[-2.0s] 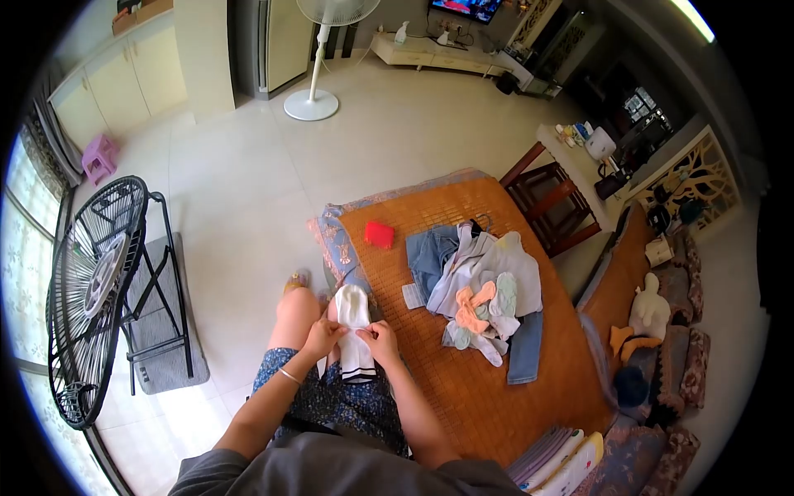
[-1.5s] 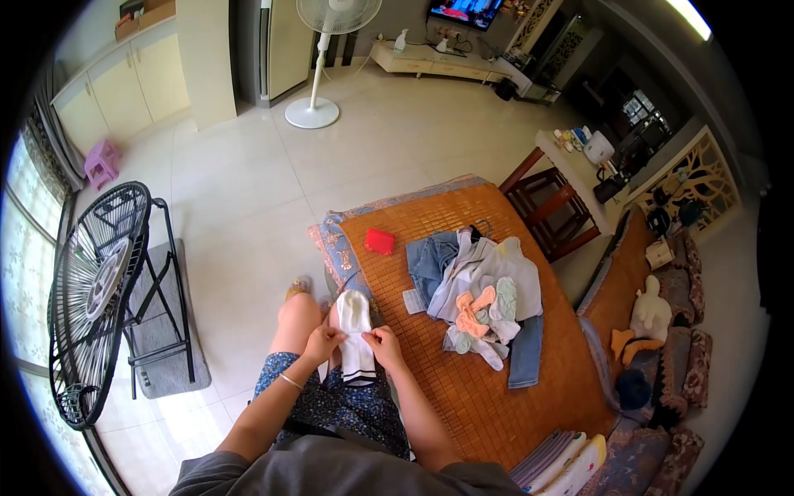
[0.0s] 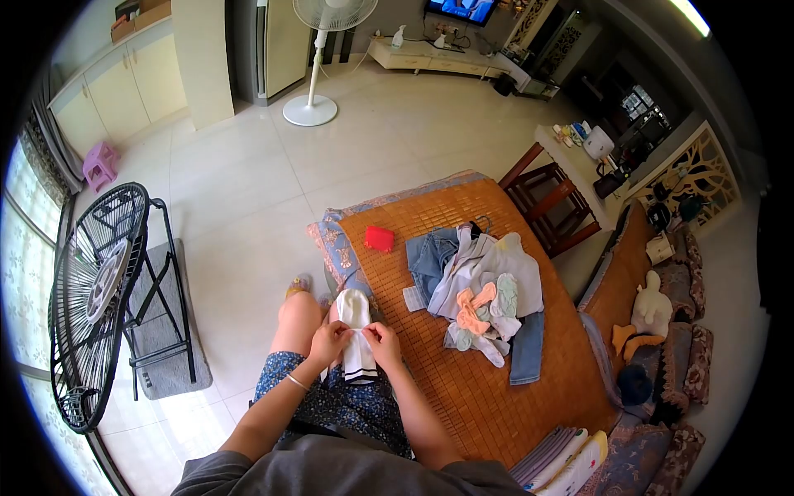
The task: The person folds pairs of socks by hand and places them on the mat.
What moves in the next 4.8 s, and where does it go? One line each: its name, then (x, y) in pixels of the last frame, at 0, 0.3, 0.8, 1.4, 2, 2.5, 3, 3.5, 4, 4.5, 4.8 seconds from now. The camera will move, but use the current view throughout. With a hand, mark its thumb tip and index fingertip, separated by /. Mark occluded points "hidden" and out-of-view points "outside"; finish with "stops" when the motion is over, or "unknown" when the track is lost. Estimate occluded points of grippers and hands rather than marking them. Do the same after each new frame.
left hand: (351, 334)/(346, 333) (352, 333)/(344, 332) (334, 329)/(330, 333) (344, 332)/(340, 332) (343, 327)/(338, 327) (346, 296)/(340, 299) (336, 301)/(334, 303) (358, 341)/(359, 327) (355, 340)/(358, 328) (355, 302)/(354, 293) (349, 293)/(343, 284)
right hand: (364, 331)/(366, 331) (362, 329)/(367, 329) (383, 325)/(379, 333) (366, 330)/(372, 335) (362, 323)/(369, 328) (365, 315)/(370, 326) (367, 325)/(372, 325) (359, 341)/(360, 332) (344, 367)/(362, 338) (345, 363)/(366, 339) (368, 360)/(384, 345)

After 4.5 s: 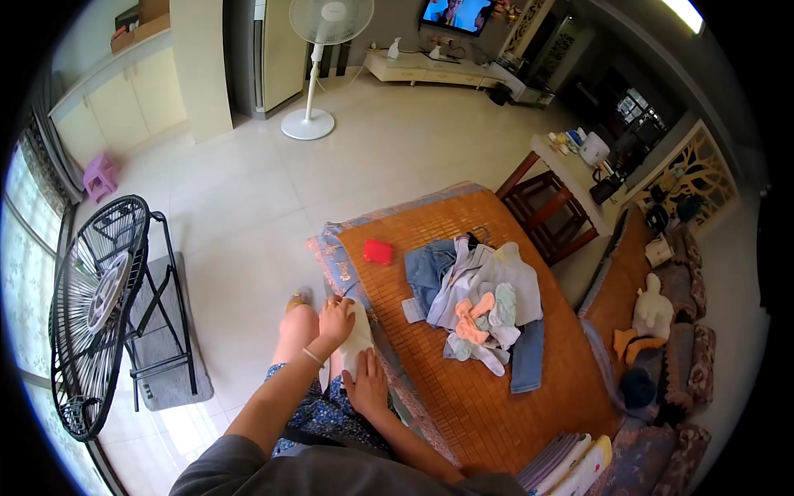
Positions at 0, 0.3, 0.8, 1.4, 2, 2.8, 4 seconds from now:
left hand: (354, 315)/(353, 306) (348, 306)/(342, 297) (338, 303)/(338, 294) (328, 312)/(328, 314) (358, 392)/(356, 400) (354, 363)/(360, 352) (345, 359)/(354, 351)
right hand: (344, 375)/(366, 352) (368, 371)/(383, 357) (368, 377)/(373, 375) (399, 374)/(403, 369) (348, 305)/(348, 295) (366, 336)/(367, 329) (364, 338)/(369, 336)

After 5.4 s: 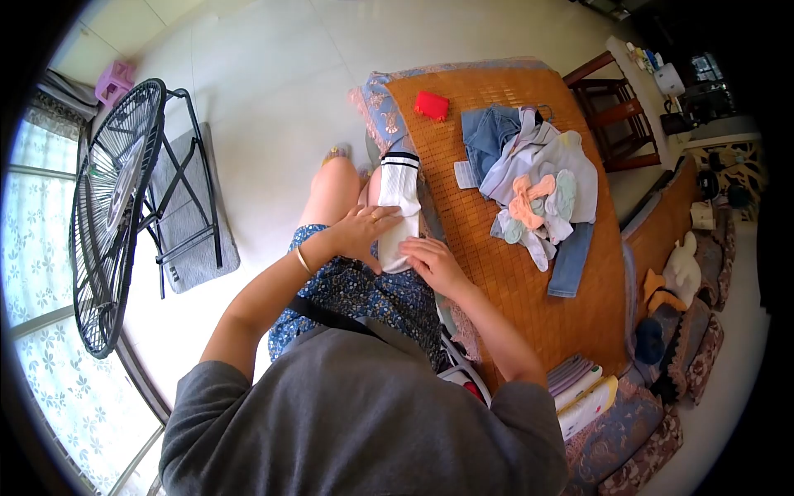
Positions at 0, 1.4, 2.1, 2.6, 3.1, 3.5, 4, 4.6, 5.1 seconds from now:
left hand: (375, 269)/(401, 215) (398, 155)/(398, 140) (388, 243)/(382, 234) (387, 223)/(379, 227) (386, 224)/(379, 215) (386, 234)/(395, 223) (378, 239)/(394, 223) (379, 249)/(393, 230) (388, 211)/(385, 213)
right hand: (408, 261)/(403, 253) (413, 268)/(402, 255) (409, 239)/(411, 235) (406, 217)/(413, 221) (408, 220)/(418, 221) (411, 231)/(409, 223) (423, 241)/(409, 225) (419, 248)/(411, 235) (414, 205)/(420, 209)

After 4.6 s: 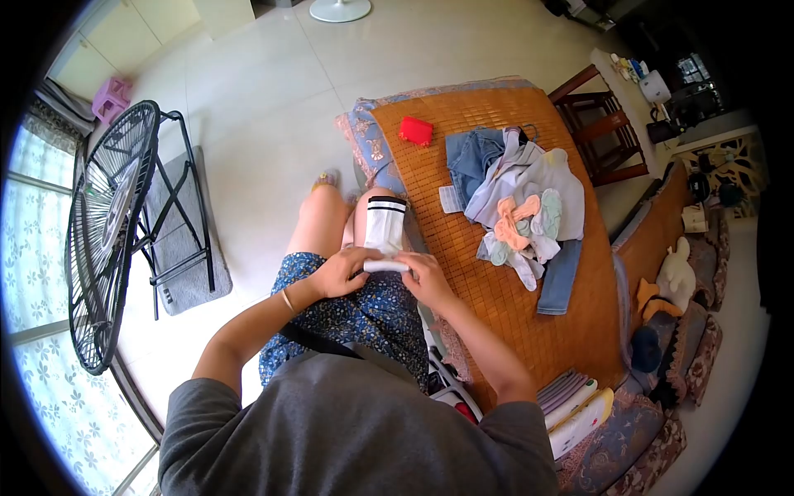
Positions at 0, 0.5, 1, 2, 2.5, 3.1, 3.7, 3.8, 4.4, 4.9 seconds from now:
pair of white socks with black striped cuffs: (385, 239) (385, 232) (385, 232) (385, 234) (383, 230) (388, 225) (384, 222) (385, 222) (390, 220) (386, 236)
left hand: (364, 275)/(377, 257) (373, 237)/(371, 239) (371, 238)/(366, 234) (373, 248)/(383, 238) (365, 258)/(380, 236) (377, 222)/(370, 212) (372, 214)/(358, 218) (375, 213)/(363, 220) (376, 228)/(373, 211) (367, 248)/(372, 238)
right hand: (403, 274)/(395, 262) (398, 232)/(404, 236) (394, 233)/(402, 239) (414, 233)/(416, 237) (397, 257)/(392, 235) (400, 221)/(403, 217) (399, 208)/(405, 220) (400, 207)/(405, 219) (402, 230)/(406, 216) (397, 257)/(401, 247)

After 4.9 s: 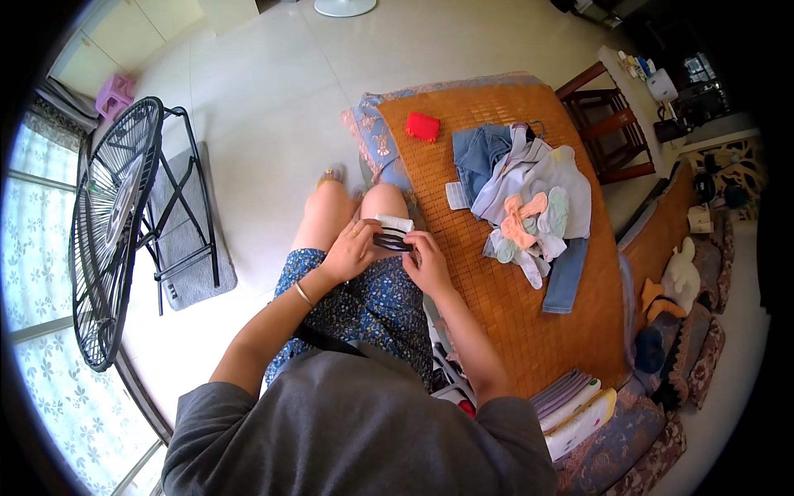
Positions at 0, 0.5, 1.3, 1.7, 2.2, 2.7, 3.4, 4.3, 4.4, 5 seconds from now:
pair of white socks with black striped cuffs: (392, 233) (395, 232) (398, 234) (399, 233) (393, 225) (400, 218) (410, 217) (398, 232) (395, 235) (391, 242)
left hand: (372, 245)/(378, 235) (382, 243)/(382, 240) (387, 244)/(386, 238) (389, 232)/(385, 231) (384, 241)/(376, 232) (386, 236)/(383, 229) (386, 224)/(381, 219) (381, 205)/(392, 213) (385, 203)/(391, 213) (390, 215)/(398, 236)
right hand: (403, 254)/(407, 244) (395, 244)/(403, 236) (399, 255)/(407, 246) (398, 240)/(413, 238) (390, 235)/(403, 226) (401, 226)/(406, 216) (419, 220)/(418, 206) (421, 224)/(408, 207) (417, 226)/(402, 212) (408, 243)/(391, 223)

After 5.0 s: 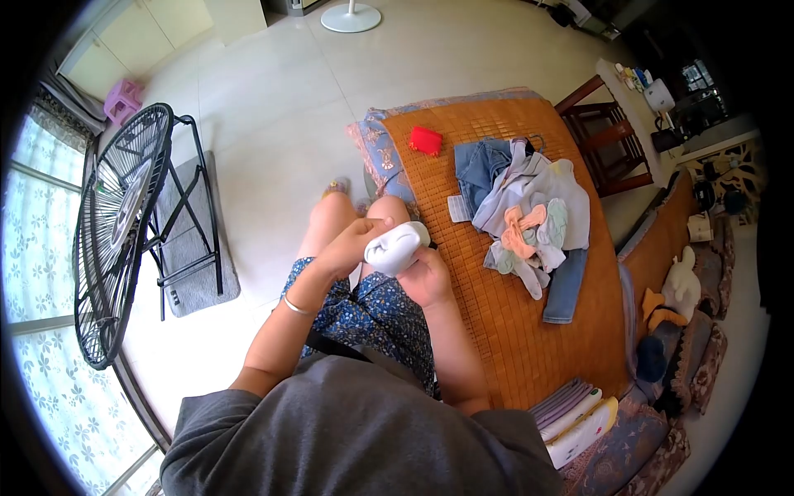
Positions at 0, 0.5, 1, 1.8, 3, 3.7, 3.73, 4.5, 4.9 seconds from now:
pair of white socks with black striped cuffs: (396, 248) (394, 249) (390, 230) (381, 238) (369, 218) (368, 227) stops
left hand: (396, 222)/(403, 242) (399, 231)/(414, 239) (391, 228)/(393, 214) (387, 230)/(387, 225) (365, 208)/(362, 202) (371, 221)/(363, 215) (366, 217)/(361, 213) (351, 212)/(361, 201) (363, 216)/(363, 215)
right hand: (413, 249)/(396, 230) (420, 242)/(397, 225) (410, 229)/(399, 214) (398, 229)/(393, 225) (393, 253)/(399, 245) (395, 246)/(402, 247) (397, 248)/(404, 248) (396, 241)/(403, 239) (403, 242)/(404, 239)

